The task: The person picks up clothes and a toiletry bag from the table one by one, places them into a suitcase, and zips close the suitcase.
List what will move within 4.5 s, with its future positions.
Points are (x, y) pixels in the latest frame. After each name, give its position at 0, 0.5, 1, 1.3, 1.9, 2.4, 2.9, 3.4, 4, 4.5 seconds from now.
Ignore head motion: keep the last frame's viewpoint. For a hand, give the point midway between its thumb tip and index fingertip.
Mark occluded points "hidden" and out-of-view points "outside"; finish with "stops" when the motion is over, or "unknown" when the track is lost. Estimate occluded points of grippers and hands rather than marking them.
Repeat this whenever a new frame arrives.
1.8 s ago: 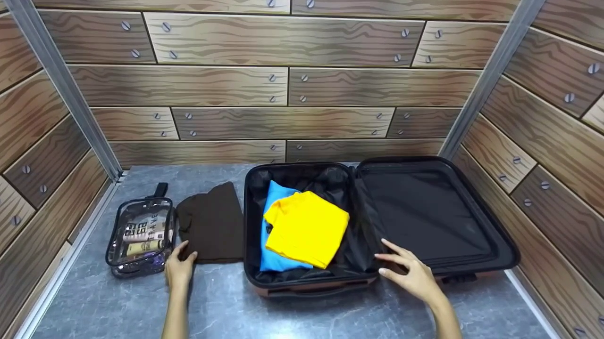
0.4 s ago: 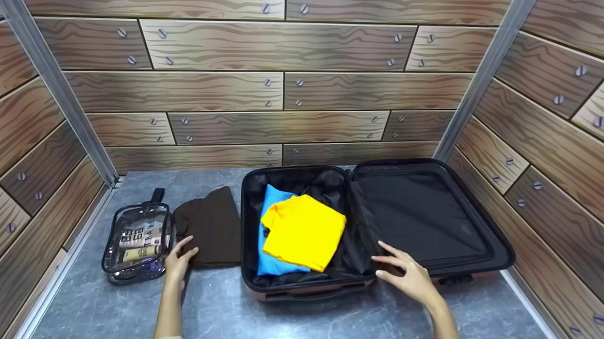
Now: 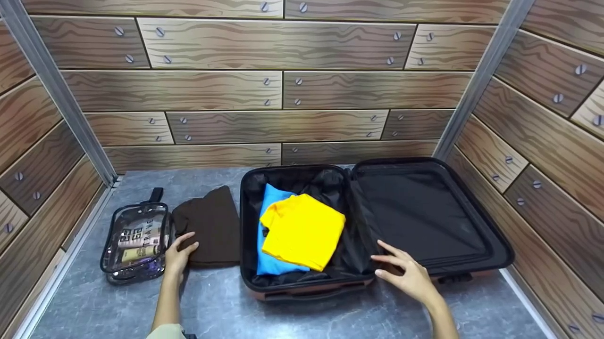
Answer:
folded dark brown garment: (209, 228) (209, 228) (208, 227) (208, 226) (206, 225) (204, 227) (200, 226) (198, 223) (195, 221) (195, 218)
left hand: (207, 241) (211, 239) (209, 236) (207, 231) (207, 224) (202, 221) (199, 218) (197, 214) (194, 212) (193, 210)

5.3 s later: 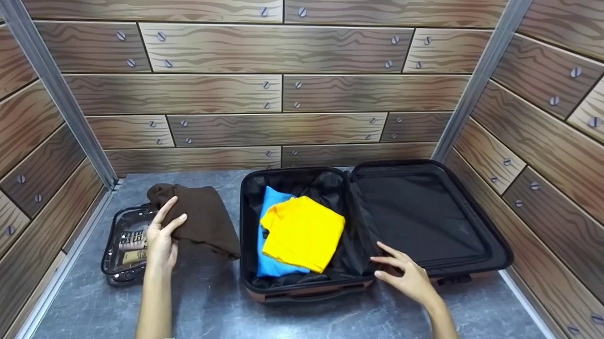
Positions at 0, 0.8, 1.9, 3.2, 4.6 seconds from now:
folded dark brown garment: (197, 217) (212, 213) (232, 207) (246, 198) (272, 200)
left hand: (194, 208) (209, 204) (230, 198) (244, 188) (272, 188)

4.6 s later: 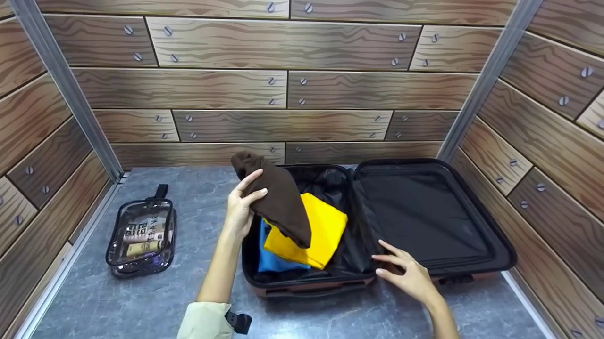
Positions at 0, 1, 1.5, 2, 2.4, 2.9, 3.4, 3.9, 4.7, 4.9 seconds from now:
folded dark brown garment: (275, 196) (294, 198) (304, 197) (297, 221) (291, 225) (291, 224) (292, 224) (297, 213) (295, 221) (295, 221)
left hand: (275, 184) (296, 188) (309, 187) (298, 214) (283, 228) (285, 211) (288, 213) (299, 194) (286, 221) (286, 221)

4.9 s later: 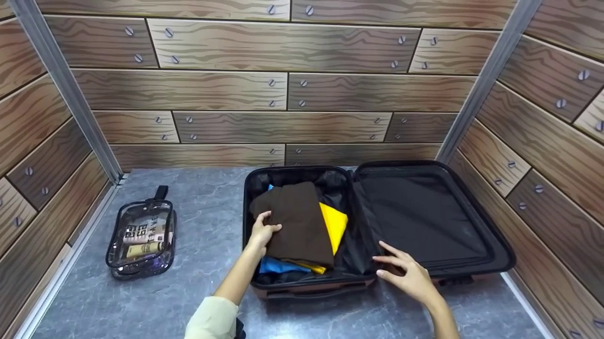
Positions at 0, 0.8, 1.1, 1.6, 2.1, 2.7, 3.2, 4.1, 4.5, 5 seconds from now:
clear toiletry bag with black trim: (142, 237) (142, 237) (142, 237) (142, 237) (142, 237) (143, 237) (144, 237) (154, 241) stops
left hand: (286, 222) (268, 225) (242, 223) (179, 229) (131, 248) (134, 254) (134, 254) (158, 253) stops

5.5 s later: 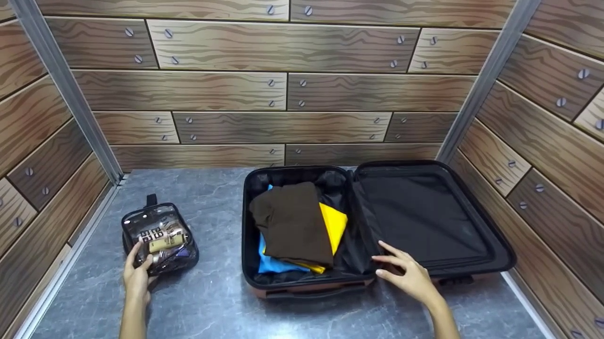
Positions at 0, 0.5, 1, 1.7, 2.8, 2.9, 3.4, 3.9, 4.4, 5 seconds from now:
clear toiletry bag with black trim: (159, 238) (164, 215) (183, 201) (223, 197) (253, 196) (255, 196) (263, 199) (271, 201) (278, 200) (295, 201)
left hand: (159, 250) (159, 233) (177, 220) (213, 213) (243, 213) (245, 213) (254, 214) (262, 217) (269, 216) (286, 216)

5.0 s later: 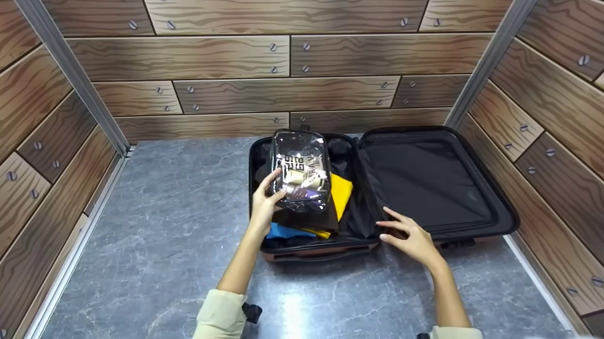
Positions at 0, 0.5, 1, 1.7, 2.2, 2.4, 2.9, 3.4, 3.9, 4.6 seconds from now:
clear toiletry bag with black trim: (301, 170) (315, 175) (325, 179) (330, 185) stops
left hand: (292, 185) (306, 187) (319, 190) (327, 197) (328, 200) (328, 201) (327, 198) (301, 208) (284, 225) (283, 228)

